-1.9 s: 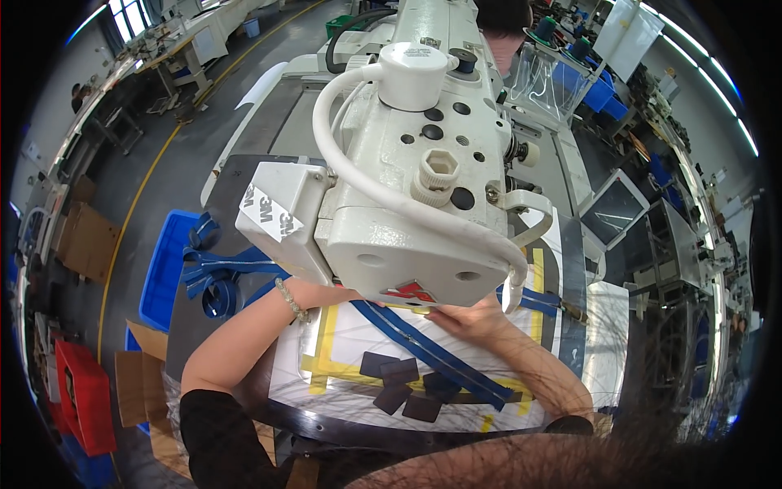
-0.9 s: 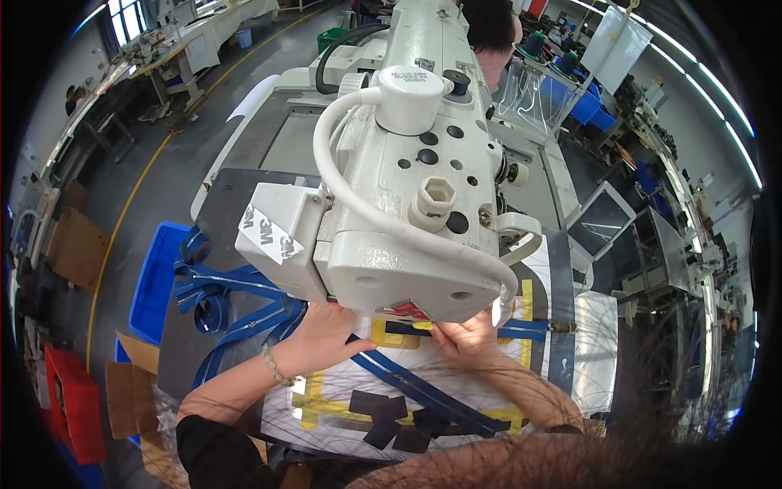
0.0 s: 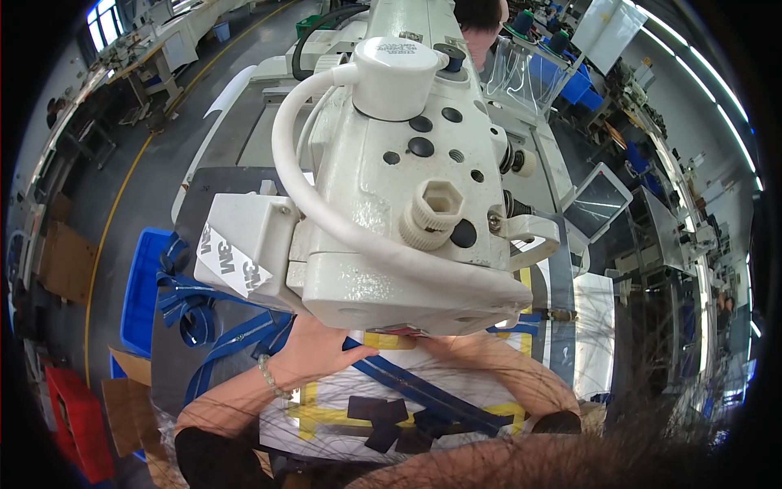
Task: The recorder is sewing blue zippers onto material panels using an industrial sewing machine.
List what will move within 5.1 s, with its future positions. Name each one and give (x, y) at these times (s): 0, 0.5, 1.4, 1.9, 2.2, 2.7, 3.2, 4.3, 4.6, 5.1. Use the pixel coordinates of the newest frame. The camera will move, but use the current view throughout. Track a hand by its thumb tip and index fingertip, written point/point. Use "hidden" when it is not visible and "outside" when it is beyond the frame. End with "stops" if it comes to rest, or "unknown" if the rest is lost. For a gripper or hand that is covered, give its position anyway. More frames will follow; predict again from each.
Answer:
blue zipper: (508, 326) (474, 354) (375, 406) (373, 415) (374, 412) (376, 407) (383, 414) hidden hidden hidden
bunch of blue zippers: (214, 308) (223, 310) (210, 327) (211, 323) (216, 321) (214, 325) (251, 328) hidden hidden hidden
blue zipper: hidden hidden hidden hidden hidden hidden hidden (585, 459) (585, 459) (569, 454)
left hand: (372, 355)/(365, 310) (377, 359)/(375, 334) (376, 388)/(408, 333) (376, 375)/(399, 327) (374, 373)/(401, 326) (368, 360)/(390, 322) (365, 414)/(382, 381) (277, 314)/(288, 315) (297, 287)/(307, 281) (291, 256)/(296, 238)
right hand: (423, 336)/(406, 318) (465, 370)/(440, 363) (403, 458)/(364, 419) (403, 439)/(366, 411) (402, 436)/(368, 410) (402, 431)/(363, 403) (404, 405)/(358, 386) (491, 437)/(499, 414) (524, 448)/(530, 448) (551, 463)/(556, 466)

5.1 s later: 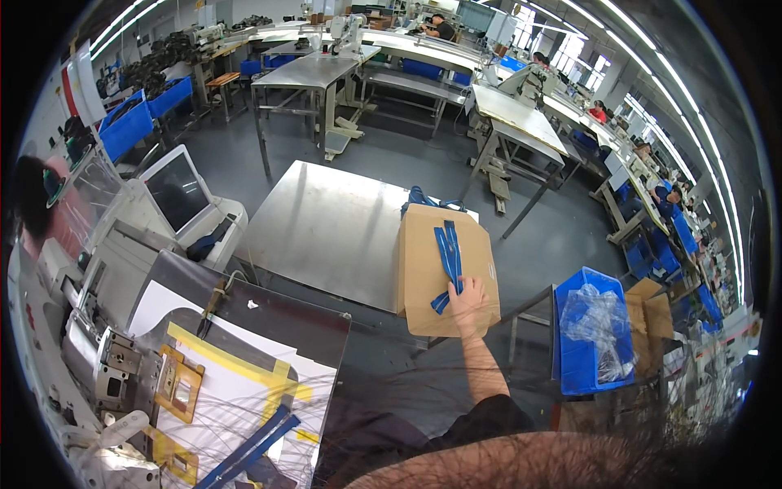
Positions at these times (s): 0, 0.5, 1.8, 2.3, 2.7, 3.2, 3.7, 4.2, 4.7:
blue zipper: (445, 269) (451, 264) (233, 418) stops
small dark fabric patch: hidden (260, 487) (294, 450) (297, 452) (297, 451) (298, 451) (304, 459) (301, 461) (304, 467)
left hand: (175, 483)/(159, 476) outside outside outside outside outside outside outside outside
right hand: (453, 287)/(460, 280) (458, 265)/(458, 261) (249, 371)/(239, 383) (257, 488)/(257, 484) outside/(265, 482) outside/(261, 483) outside/(253, 488) outside/(252, 488) outside/(254, 488)

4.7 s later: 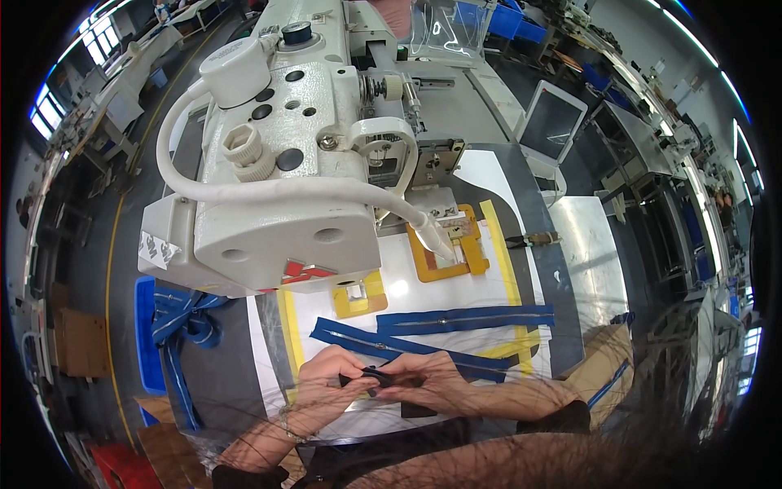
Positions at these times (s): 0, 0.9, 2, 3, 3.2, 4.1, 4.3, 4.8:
left hand: (376, 383)/(361, 376) (378, 372)/(361, 371) (381, 374)/(362, 375) (372, 373)/(354, 378) (374, 366)/(356, 373) (377, 380)/(379, 377) (370, 379)/(375, 373) (369, 374)/(364, 375)
right hand: (382, 395)/(382, 374) (380, 384)/(381, 373) (384, 379)/(381, 376) (378, 383)/(393, 384) (376, 375)/(388, 384) (383, 371)/(390, 384) (381, 377)/(391, 386) (379, 382)/(390, 392)

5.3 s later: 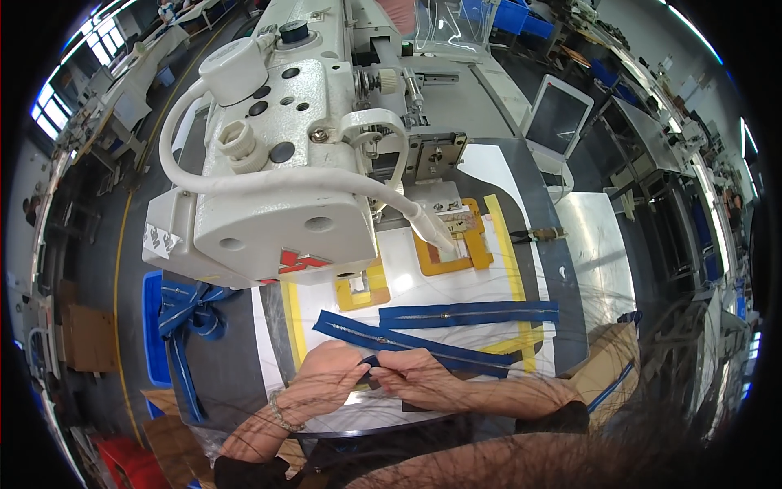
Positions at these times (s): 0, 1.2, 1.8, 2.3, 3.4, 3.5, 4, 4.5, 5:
blue zipper: (468, 314) (468, 314) (468, 314) (468, 314) (468, 314) (468, 314) (446, 313) (461, 301) (424, 266)
small dark fabric patch: (370, 361) (362, 289) (363, 288) (363, 289) hidden hidden hidden (359, 290) hidden
left hand: (359, 374)/(359, 367) (349, 325)/(351, 291) (347, 336)/(350, 298) (352, 336)/(353, 297) (345, 333)/(350, 303) (344, 333)/(349, 307) (352, 337)/(363, 320) (393, 325)/(391, 319) (384, 343)/(379, 302)
right hand: (373, 375)/(391, 381) (363, 280)/(376, 287) (363, 280)/(379, 284) (362, 280)/(375, 290) (409, 316)/(380, 295) (405, 317)/(376, 300) (481, 303)/(483, 272) (521, 301)/(514, 288) (472, 274)/(458, 255)

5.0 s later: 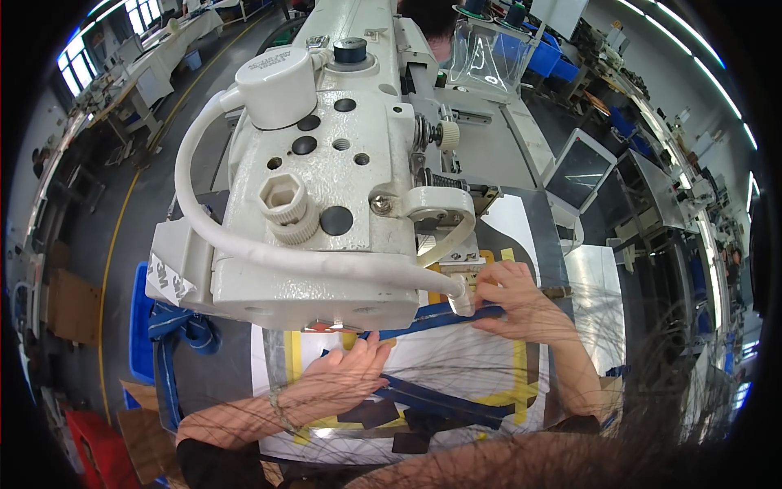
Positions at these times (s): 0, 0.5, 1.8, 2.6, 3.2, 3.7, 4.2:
blue zipper: (437, 315) (495, 305) (482, 306) (467, 309) (480, 309) (453, 312) (480, 318)
left hand: (382, 382)/(384, 342) (377, 378)/(385, 342) (368, 403)/(393, 392) (364, 401)/(386, 395) (365, 396)/(384, 390) (357, 393)/(386, 385) (347, 379)/(362, 369)
right hand: (479, 325)/(469, 305) (435, 330)/(420, 318) (416, 341)/(393, 331) (430, 336)/(414, 329) (419, 347)/(416, 335) (401, 271)/(402, 265) (471, 336)/(483, 323)

